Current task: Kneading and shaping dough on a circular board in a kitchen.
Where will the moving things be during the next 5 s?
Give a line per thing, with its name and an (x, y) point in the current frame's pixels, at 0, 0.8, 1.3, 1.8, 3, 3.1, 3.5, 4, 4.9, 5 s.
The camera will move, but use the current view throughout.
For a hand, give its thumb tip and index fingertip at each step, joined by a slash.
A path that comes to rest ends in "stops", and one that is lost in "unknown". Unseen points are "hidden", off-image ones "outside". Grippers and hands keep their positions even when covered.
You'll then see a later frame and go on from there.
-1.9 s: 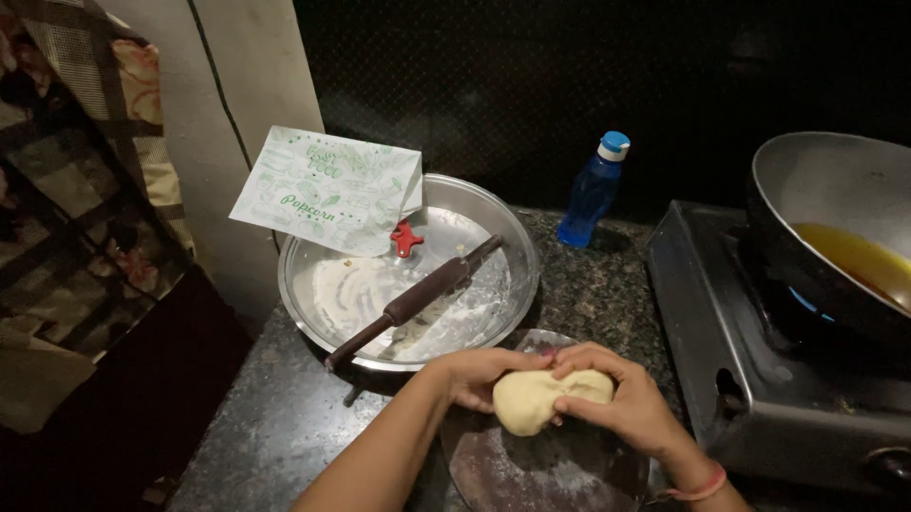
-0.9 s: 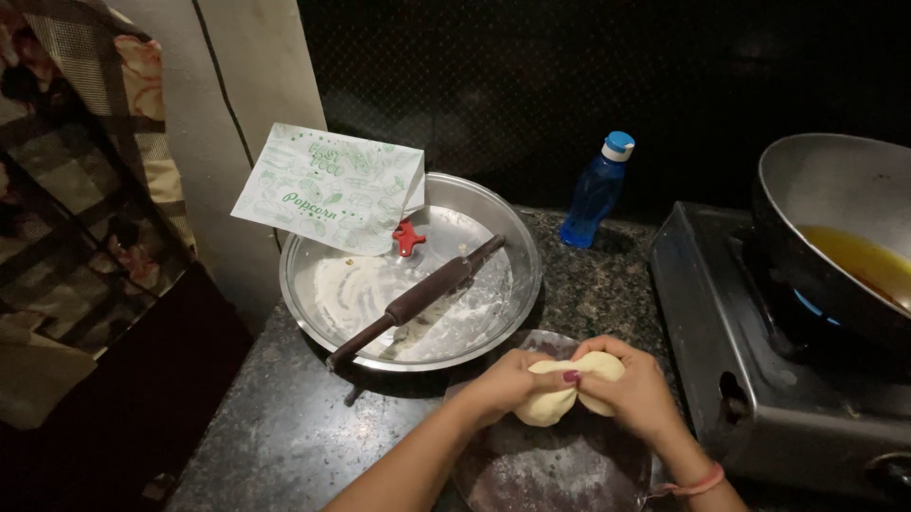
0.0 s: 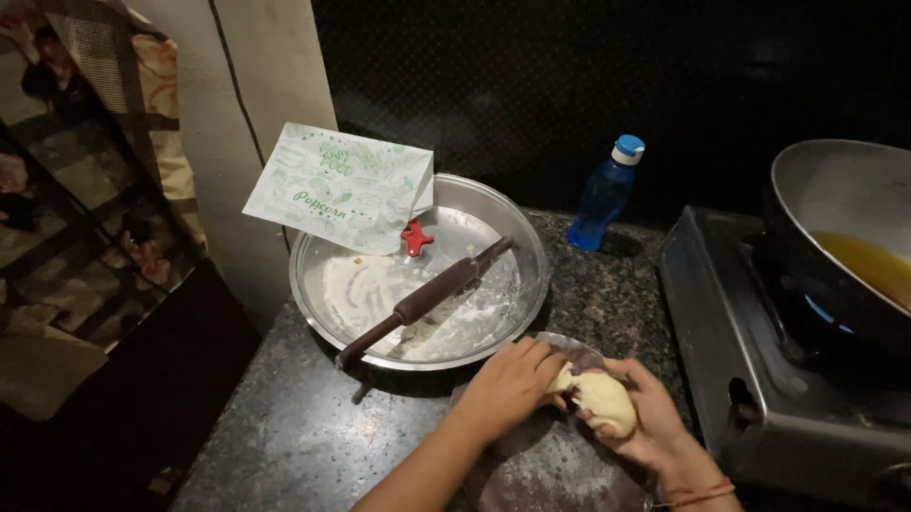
pale dough lump: (557, 380) (548, 377) (547, 353) (484, 311) (475, 326) stops
pale dough ball: (605, 402) (593, 363) (581, 385) (573, 391) (555, 372) (559, 367) (562, 368) (562, 381) (561, 390) (557, 393)
left hand: (563, 403)/(561, 358) (555, 399)/(558, 348) (555, 364)/(541, 339) (492, 312)/(483, 289) (529, 330)/(545, 341) (538, 336)/(543, 338) (552, 348)/(561, 328) (550, 348)/(572, 337) (551, 352)/(574, 350) (546, 353)/(574, 350)
right hand: (607, 368)/(575, 380) (616, 357)/(601, 348) (572, 390)/(569, 357) (579, 383)/(572, 346) (547, 374)/(554, 335) (555, 366)/(555, 336) (585, 362)/(564, 339) (558, 373)/(553, 350) (571, 372)/(555, 353) (574, 358)/(553, 357)

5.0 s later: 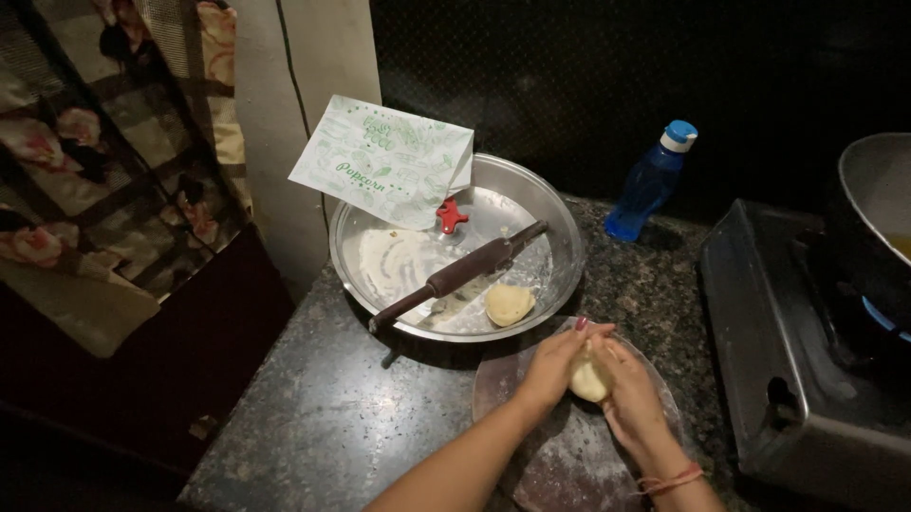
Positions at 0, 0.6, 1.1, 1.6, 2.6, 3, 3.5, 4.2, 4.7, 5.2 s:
pale dough ball: (589, 371) (594, 373) (595, 368) (605, 363) (593, 369) (591, 367) (595, 357) hidden hidden (612, 378)
left hand: (581, 330)/(610, 331) (591, 338)/(608, 333) (585, 329)/(594, 313) (582, 330)/(592, 311) (586, 333)/(603, 336) (571, 321)/(601, 332) (559, 316)/(585, 313) (585, 319)/(641, 325) (606, 319)/(651, 317) (607, 318)/(649, 320)
right hand: (610, 338)/(587, 337) (617, 350)/(591, 335) (600, 352)/(592, 333) (603, 348)/(598, 333) (585, 358)/(580, 342) (590, 356)/(583, 341) (598, 354)/(593, 331) (559, 349)/(551, 310) (579, 350)/(557, 305) (596, 324)/(591, 268)

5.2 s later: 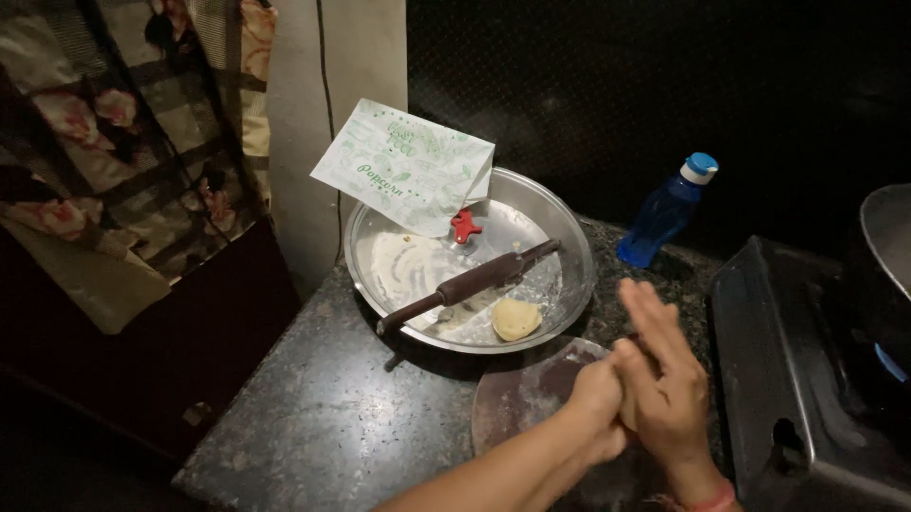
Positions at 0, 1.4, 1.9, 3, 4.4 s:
pale dough ball: (626, 404) (622, 398) (621, 388) (610, 402) (585, 424)
left hand: (622, 345)/(663, 350) (602, 310)/(651, 337) (589, 312)/(648, 322) (568, 306)/(649, 350) (589, 328)/(617, 355)
right hand: (618, 348)/(616, 292) (645, 347)/(647, 300) (612, 354)/(622, 306) (699, 347)/(648, 300) (595, 419)/(590, 422)

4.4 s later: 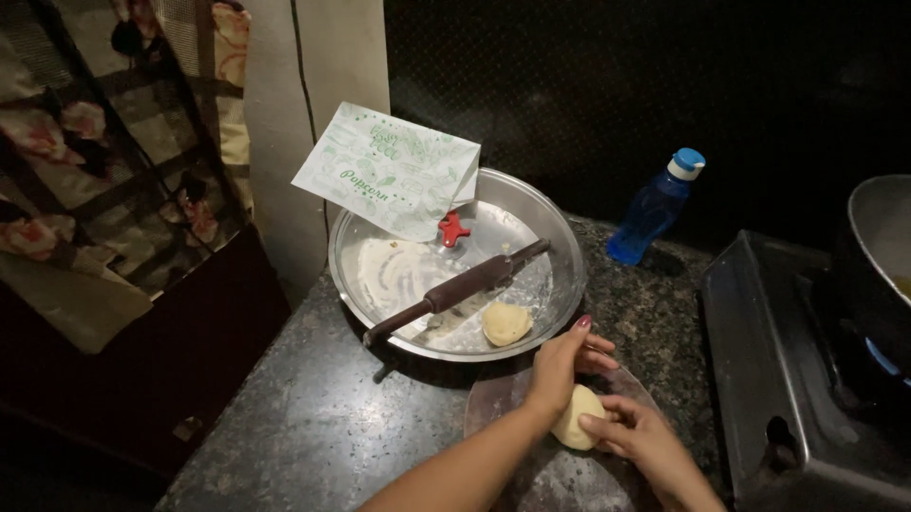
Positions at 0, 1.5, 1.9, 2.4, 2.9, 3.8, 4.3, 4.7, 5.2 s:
pale dough ball: (578, 418) (596, 401) (588, 407) hidden hidden (581, 410) (590, 415) (599, 417) (592, 364)
left hand: (579, 321)/(608, 348) (591, 359)/(586, 326) (587, 349)/(582, 321) (593, 351)/(589, 328) (591, 360)/(592, 339) (591, 355)/(580, 316) (596, 363)/(581, 318) (597, 356)/(581, 317) (589, 347)/(578, 317)
right hand: (588, 412)/(584, 415) (596, 409)/(603, 389) (579, 413)/(591, 367) (577, 402)/(585, 360) (561, 410)/(585, 360) (576, 358)/(577, 336) (576, 366)/(568, 352) (587, 422)/(587, 377) (597, 393)/(597, 362)

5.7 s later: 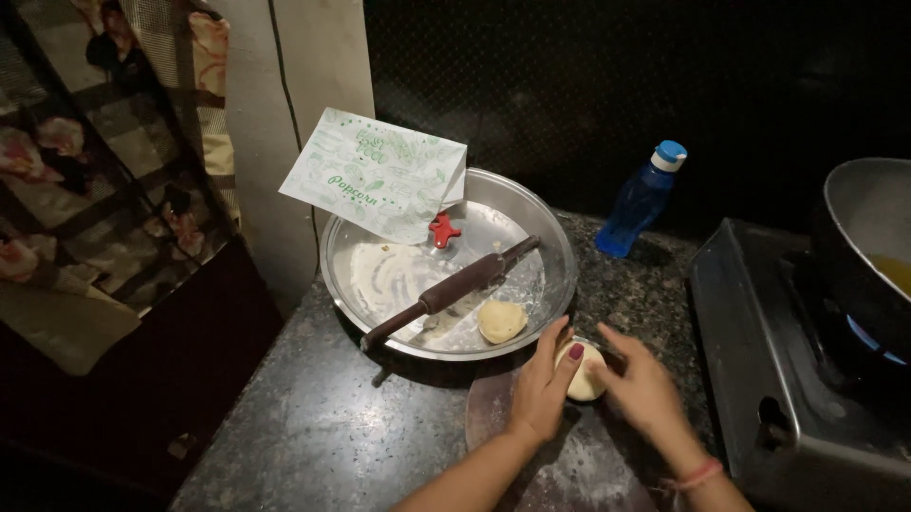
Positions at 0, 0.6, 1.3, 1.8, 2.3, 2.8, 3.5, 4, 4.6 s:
pale dough ball: (581, 370) (590, 385) (586, 387) (587, 388) (591, 402) (606, 406) (589, 412) (592, 403) (590, 404)
left hand: (574, 348)/(562, 319) (576, 350)/(567, 322) (571, 348)/(568, 328) (576, 352)/(571, 326) (575, 351)/(570, 326) (581, 353)/(574, 331) (584, 360)/(578, 340) (587, 360)/(576, 335) (584, 357)/(584, 347)
right hand: (597, 359)/(601, 329) (564, 429)/(585, 378) (589, 377)/(587, 367) (583, 384)/(601, 343) (587, 384)/(598, 352) (593, 397)/(596, 378) (581, 407)/(568, 387) (594, 396)/(614, 391) (591, 404)/(590, 393)

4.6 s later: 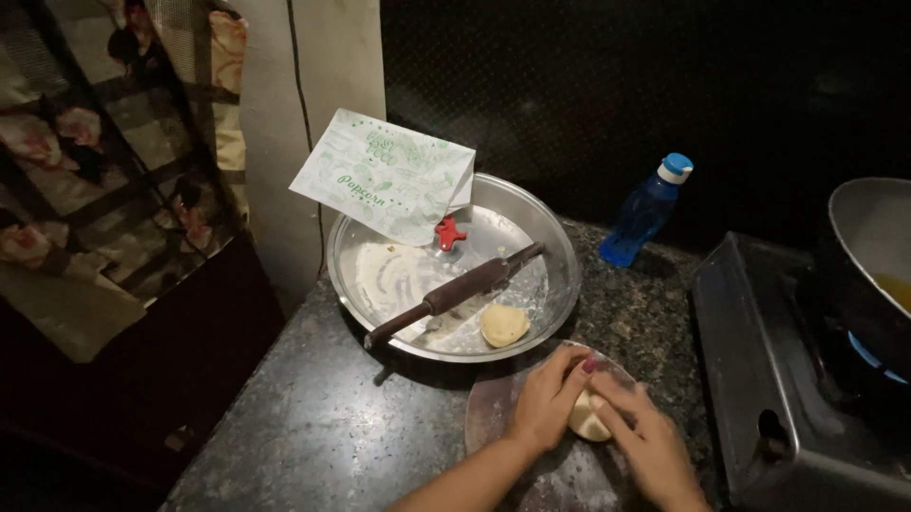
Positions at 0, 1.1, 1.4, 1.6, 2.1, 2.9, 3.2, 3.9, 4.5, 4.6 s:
right hand: (592, 413)/(591, 402) (581, 404)/(608, 343) (586, 398)/(613, 344) (592, 389)/(620, 342) (580, 396)/(609, 346) (598, 420)/(599, 407) (597, 428)/(595, 412) (610, 414)/(611, 410) stops

